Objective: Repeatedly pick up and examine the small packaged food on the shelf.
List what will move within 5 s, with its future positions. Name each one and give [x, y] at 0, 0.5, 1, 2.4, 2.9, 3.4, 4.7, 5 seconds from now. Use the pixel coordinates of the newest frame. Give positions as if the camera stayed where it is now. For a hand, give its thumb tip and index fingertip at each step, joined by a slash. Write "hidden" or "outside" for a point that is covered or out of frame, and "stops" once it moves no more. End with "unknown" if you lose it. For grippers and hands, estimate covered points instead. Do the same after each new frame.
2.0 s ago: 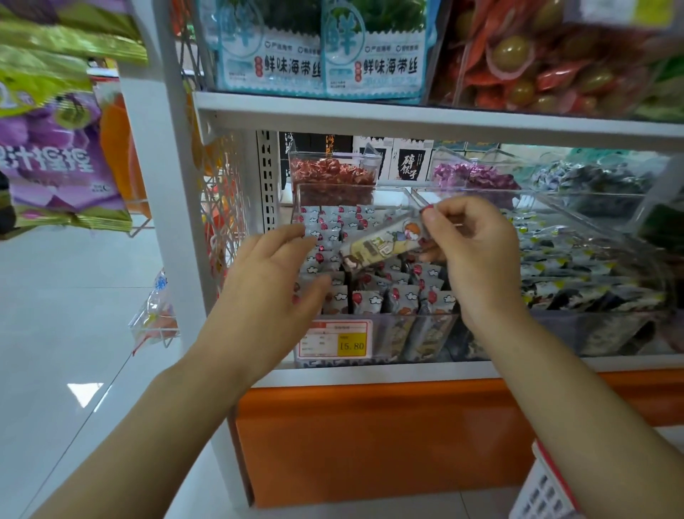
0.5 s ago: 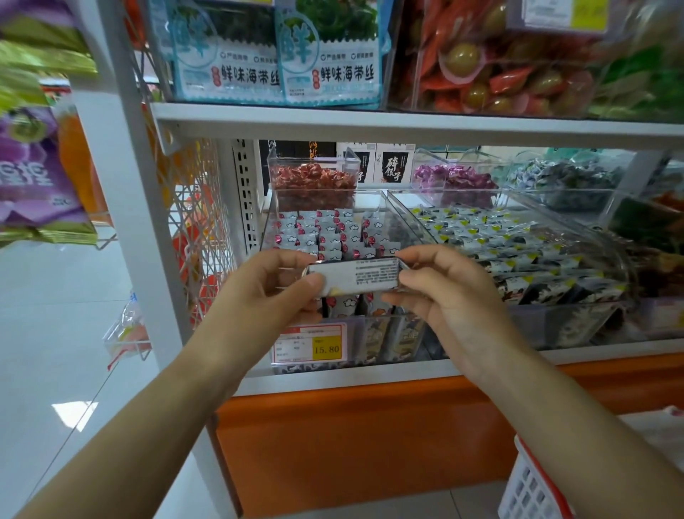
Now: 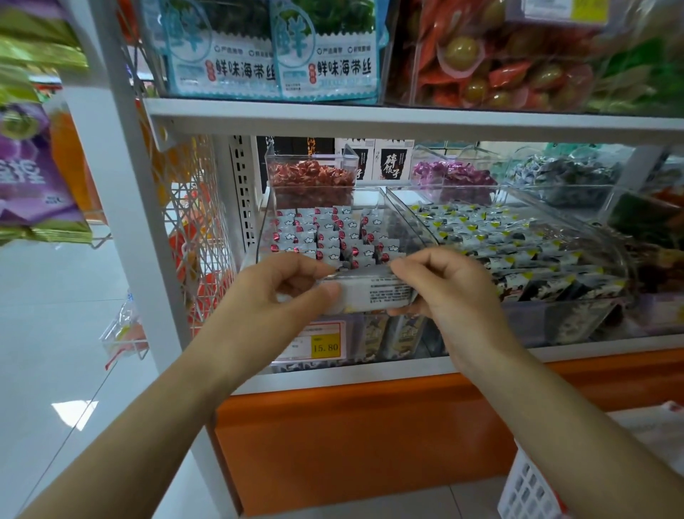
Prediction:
small cartoon snack packet: [366, 292] [344, 302] [368, 250] hidden hidden hidden hidden hidden
small cartoon snack packet: hidden hidden hidden [308, 273] [311, 254] [352, 267] [352, 274] [357, 283]
left hand: [337, 283]/[339, 275] [316, 268]/[314, 292] [293, 261]/[294, 238] [299, 306]/[289, 255] [284, 289]/[279, 246] [303, 269]/[308, 255] [323, 280]/[325, 248] [332, 289]/[331, 244]
right hand: [390, 261]/[390, 277] [371, 270]/[366, 285] [392, 243]/[391, 236] [308, 259]/[303, 274] [305, 221]/[309, 222] [399, 247]/[393, 250] [393, 265]/[390, 258] [388, 269]/[385, 266]

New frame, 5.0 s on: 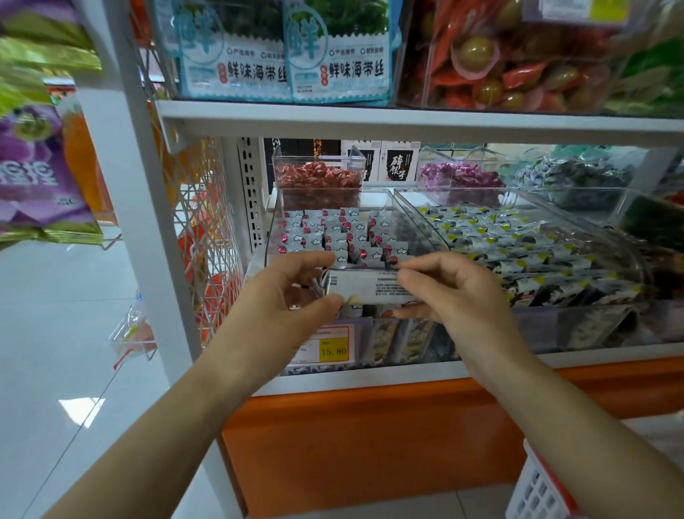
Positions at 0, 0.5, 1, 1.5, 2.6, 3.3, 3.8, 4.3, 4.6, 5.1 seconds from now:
small cartoon snack packet: [367, 287] [365, 292] [369, 315] [369, 304] [380, 258] [319, 258] hidden hidden hidden hidden
small cartoon snack packet: hidden hidden hidden hidden hidden hidden [312, 252] [338, 223] [366, 265] [360, 266]
left hand: [342, 293]/[341, 247] [341, 298]/[347, 254] [347, 286]/[339, 304] [362, 314]/[354, 281] [329, 294]/[325, 269] [312, 294]/[303, 251] [304, 292]/[290, 242] [284, 262]/[285, 227] [318, 270]/[319, 244] [310, 268]/[313, 258]
right hand: [398, 272]/[395, 270] [389, 279]/[383, 267] [382, 279]/[379, 298] [388, 272]/[384, 282] [399, 245]/[412, 236] [303, 262]/[308, 237] [320, 240]/[311, 241] [365, 193]/[370, 197] [417, 249]/[413, 256] [412, 280]/[406, 269]

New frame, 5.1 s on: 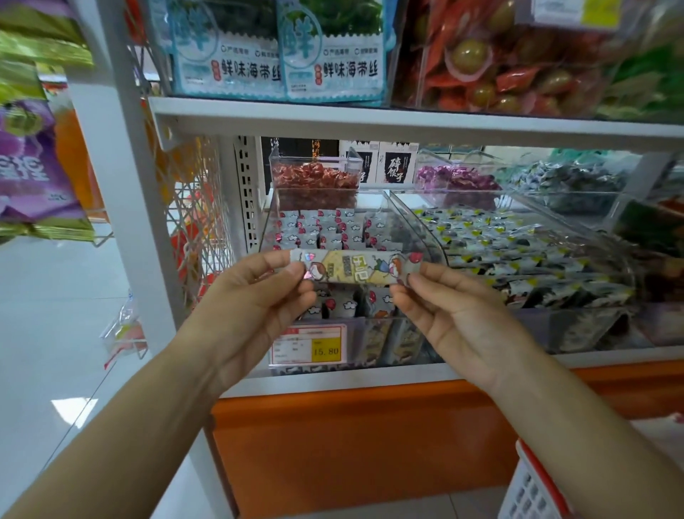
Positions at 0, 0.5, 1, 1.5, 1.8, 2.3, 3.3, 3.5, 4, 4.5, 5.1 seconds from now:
small cartoon snack packet: [353, 266] [355, 274] [365, 291] [359, 308] [365, 303] [360, 272] [329, 245] [328, 245] [311, 238] hidden hidden
small cartoon snack packet: hidden hidden hidden hidden hidden hidden hidden hidden hidden [301, 239] [345, 237]
left hand: [302, 268]/[306, 258] [308, 287]/[329, 259] [336, 288]/[337, 264] [335, 284]/[321, 308] [340, 278]/[334, 293] [340, 278]/[341, 279] [322, 286]/[315, 282] [321, 285]/[315, 282] [321, 290]/[308, 266] [309, 288]/[299, 253] [303, 252]/[291, 213]
right hand: [404, 281]/[399, 269] [404, 272]/[410, 279] [396, 269]/[389, 273] [384, 274]/[378, 283] [390, 272]/[383, 283] [377, 284]/[387, 236] [336, 230]/[349, 221] [329, 229]/[341, 214] [296, 254]/[300, 231] [303, 239]/[301, 237] [379, 208]/[383, 211]

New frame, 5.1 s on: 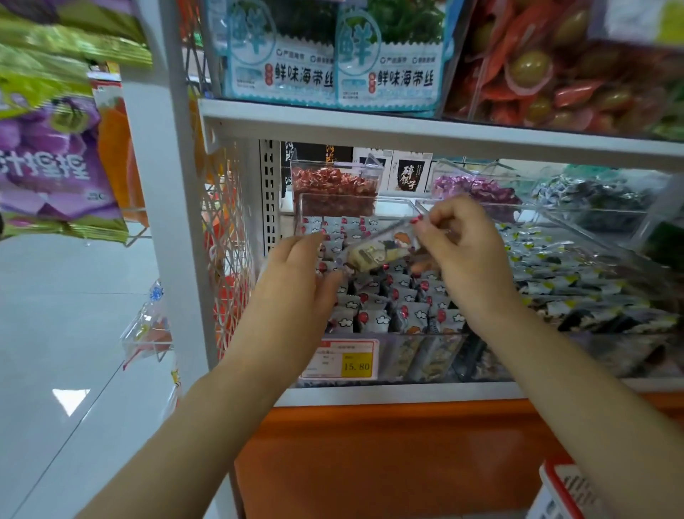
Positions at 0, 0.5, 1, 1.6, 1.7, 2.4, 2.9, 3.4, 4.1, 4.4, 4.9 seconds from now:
small cartoon snack packet: [382, 248] [399, 280] [401, 278] [407, 297] [413, 303] [393, 325] [405, 322] [397, 289] [345, 237] hidden hidden
left hand: [339, 262]/[327, 221] [362, 276]/[356, 270] [354, 280]/[366, 281] [376, 299]/[379, 255] [380, 306]/[386, 259] [367, 297]/[363, 316] [385, 309]/[387, 296] [349, 261]/[350, 260] [357, 293]/[338, 275] [355, 293]/[339, 273] [354, 292]/[340, 268]
right hand: [419, 221]/[425, 224] [447, 274]/[445, 279] [451, 276]/[447, 278] [433, 283]/[426, 280] [438, 279]/[433, 290] [418, 291]/[414, 307] [427, 293]/[418, 310] [420, 283]/[421, 260] [330, 232]/[343, 221] [333, 249]/[340, 260] [324, 244]/[330, 244]

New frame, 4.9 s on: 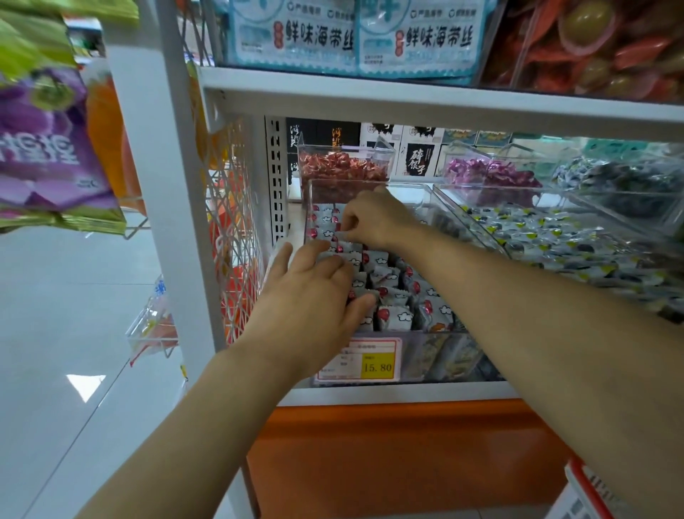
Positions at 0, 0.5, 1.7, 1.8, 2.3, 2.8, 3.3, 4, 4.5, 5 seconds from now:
small cartoon snack packet: hidden [400, 216] [438, 272] [439, 274] [433, 289] [454, 313] [438, 329] [431, 292] [412, 211] [345, 230]
left hand: [375, 288]/[356, 260] [346, 255]/[345, 236] [381, 280]/[396, 280] [380, 280]/[396, 278] [399, 288]/[403, 263] [431, 312]/[421, 286] [405, 293]/[392, 317] [392, 276]/[410, 293] [360, 262]/[340, 217] [366, 269]/[340, 240]
right hand: [337, 234]/[343, 234] [445, 187]/[445, 192] [497, 278]/[490, 271] [508, 265]/[487, 271] [474, 292]/[464, 268] [481, 282]/[475, 301] [464, 292]/[464, 307] [480, 288]/[452, 275] [428, 203]/[437, 200] [343, 232]/[343, 233]

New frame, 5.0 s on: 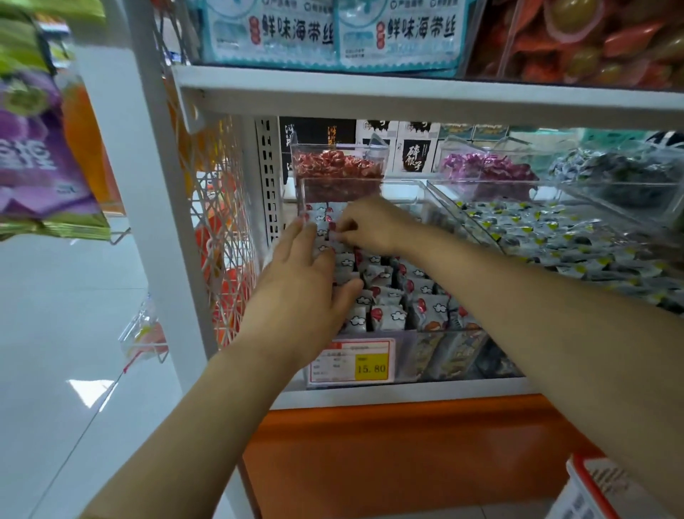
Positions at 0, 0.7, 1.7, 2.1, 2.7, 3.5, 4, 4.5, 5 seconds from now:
small cartoon snack packet: hidden [345, 217] [433, 286] [430, 278] [431, 290] [445, 312] [428, 329] [441, 307] [407, 226]
left hand: [358, 269]/[333, 240] [358, 271]/[337, 258] [387, 280]/[385, 272] [380, 283]/[395, 261] [389, 288]/[387, 274] [410, 312]/[414, 270] [392, 288]/[388, 319] [420, 309]/[413, 260] [365, 252]/[335, 202]
right hand: [337, 231]/[337, 232] [344, 197]/[340, 203] [490, 275]/[482, 280] [487, 284]/[487, 273] [489, 275]/[488, 276] [468, 281]/[467, 299] [454, 293]/[450, 310] [471, 280]/[459, 293] [434, 211]/[436, 214]

